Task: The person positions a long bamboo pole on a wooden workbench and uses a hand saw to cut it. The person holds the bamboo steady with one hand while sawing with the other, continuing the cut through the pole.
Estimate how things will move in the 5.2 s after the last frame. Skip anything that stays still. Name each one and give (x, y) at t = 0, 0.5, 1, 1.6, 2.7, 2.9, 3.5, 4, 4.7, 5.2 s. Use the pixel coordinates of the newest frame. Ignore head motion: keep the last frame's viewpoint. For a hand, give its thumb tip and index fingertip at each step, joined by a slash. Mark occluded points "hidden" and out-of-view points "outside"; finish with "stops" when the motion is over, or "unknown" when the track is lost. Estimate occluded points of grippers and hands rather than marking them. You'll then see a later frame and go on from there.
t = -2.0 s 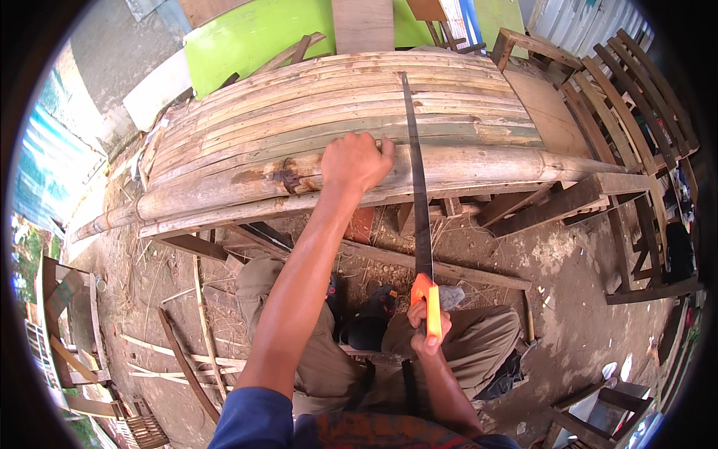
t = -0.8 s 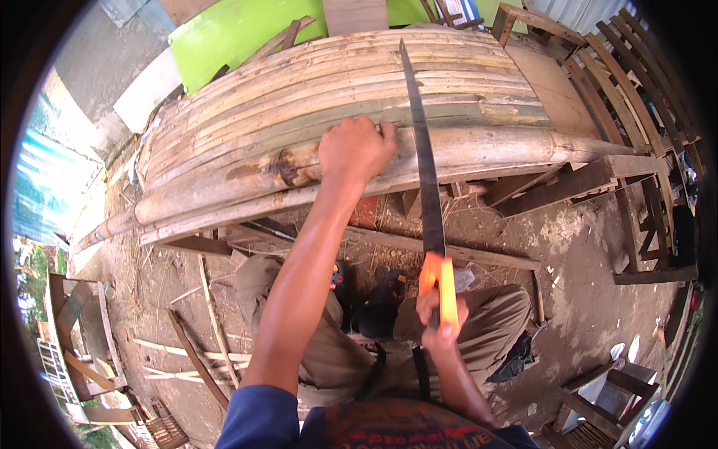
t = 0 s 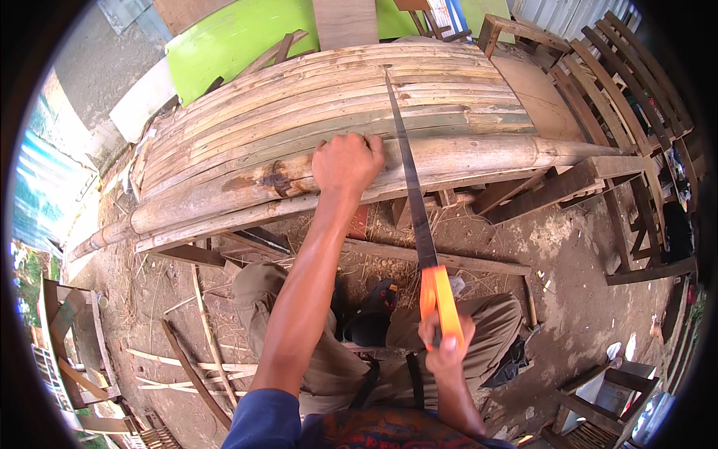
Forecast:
hand saw with orange-yellow handle: (418, 219) (413, 181) (414, 186) (449, 203) (410, 158) (408, 165) (400, 233) (419, 233) (420, 248) (417, 242)
left hand: (370, 136)/(357, 156) (373, 136)/(357, 151) (375, 136)/(357, 153) (376, 135)/(355, 153) (371, 138)/(356, 154) (369, 139)/(354, 154) (371, 132)/(352, 147) (370, 130)/(352, 141) (372, 132)/(356, 151) (372, 132)/(355, 149)
right hand: (448, 328)/(428, 333) (409, 259)/(413, 264) (408, 264)/(411, 260) (428, 293)/(425, 300) (412, 233)/(413, 249) (404, 234)/(402, 241) (400, 315)/(402, 316) (412, 324)/(414, 328) (412, 334)/(413, 338) (406, 324)/(408, 329)

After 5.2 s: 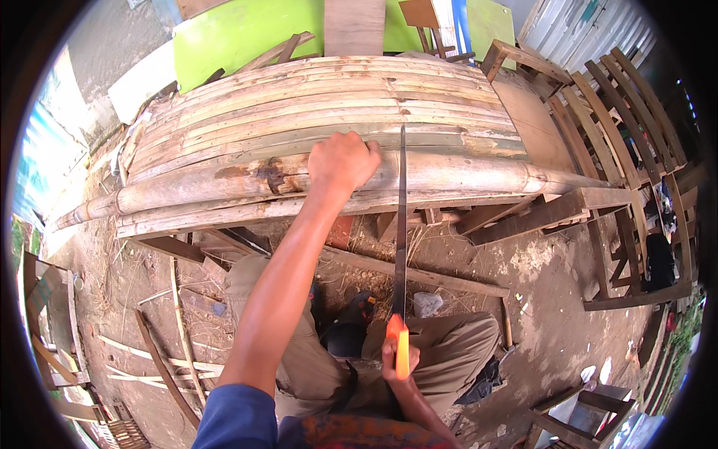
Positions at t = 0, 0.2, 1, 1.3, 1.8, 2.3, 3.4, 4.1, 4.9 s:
hand saw with orange-yellow handle: (401, 258) (405, 230) (401, 196) (408, 202) (407, 233) (406, 262) (412, 270) (406, 226) (405, 195)
left hand: (370, 144)/(350, 160) (372, 141)/(352, 160) (370, 137)/(349, 154) (375, 142)/(353, 158) (375, 140)/(354, 156) (372, 138)/(351, 158) (372, 142)/(355, 161) (370, 146)/(361, 156) (371, 130)/(353, 141)
right hand: (384, 338)/(385, 343) (391, 322)/(390, 328) (392, 289)/(393, 302) (394, 292)/(394, 306) (396, 327)/(394, 330) (395, 356)/(392, 354) (401, 365)/(402, 367) (392, 314)/(394, 323) (395, 279)/(395, 292)

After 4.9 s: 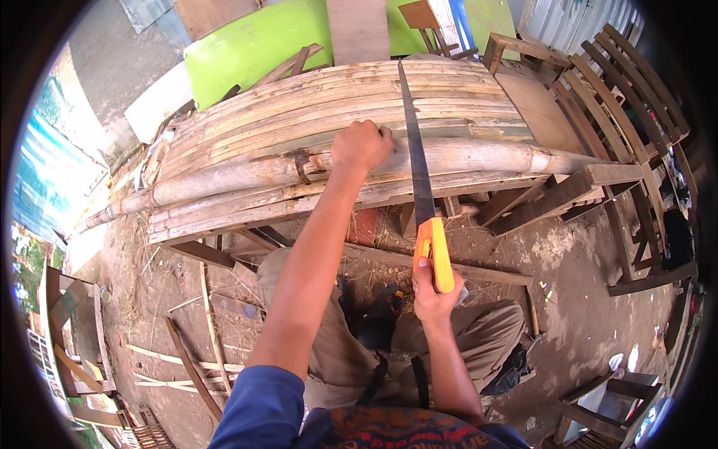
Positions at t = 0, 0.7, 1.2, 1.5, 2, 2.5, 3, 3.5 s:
hand saw with orange-yellow handle: (421, 185) (424, 229) (415, 177) (424, 232) (426, 249) (424, 257) (419, 224) (415, 191)
right hand: (417, 264)/(418, 277) (417, 320)/(418, 327) (413, 260)/(415, 274) (422, 319)/(421, 328) (416, 333)/(416, 337) (415, 343)/(415, 345) (416, 309)/(417, 316) (409, 276)/(413, 286)

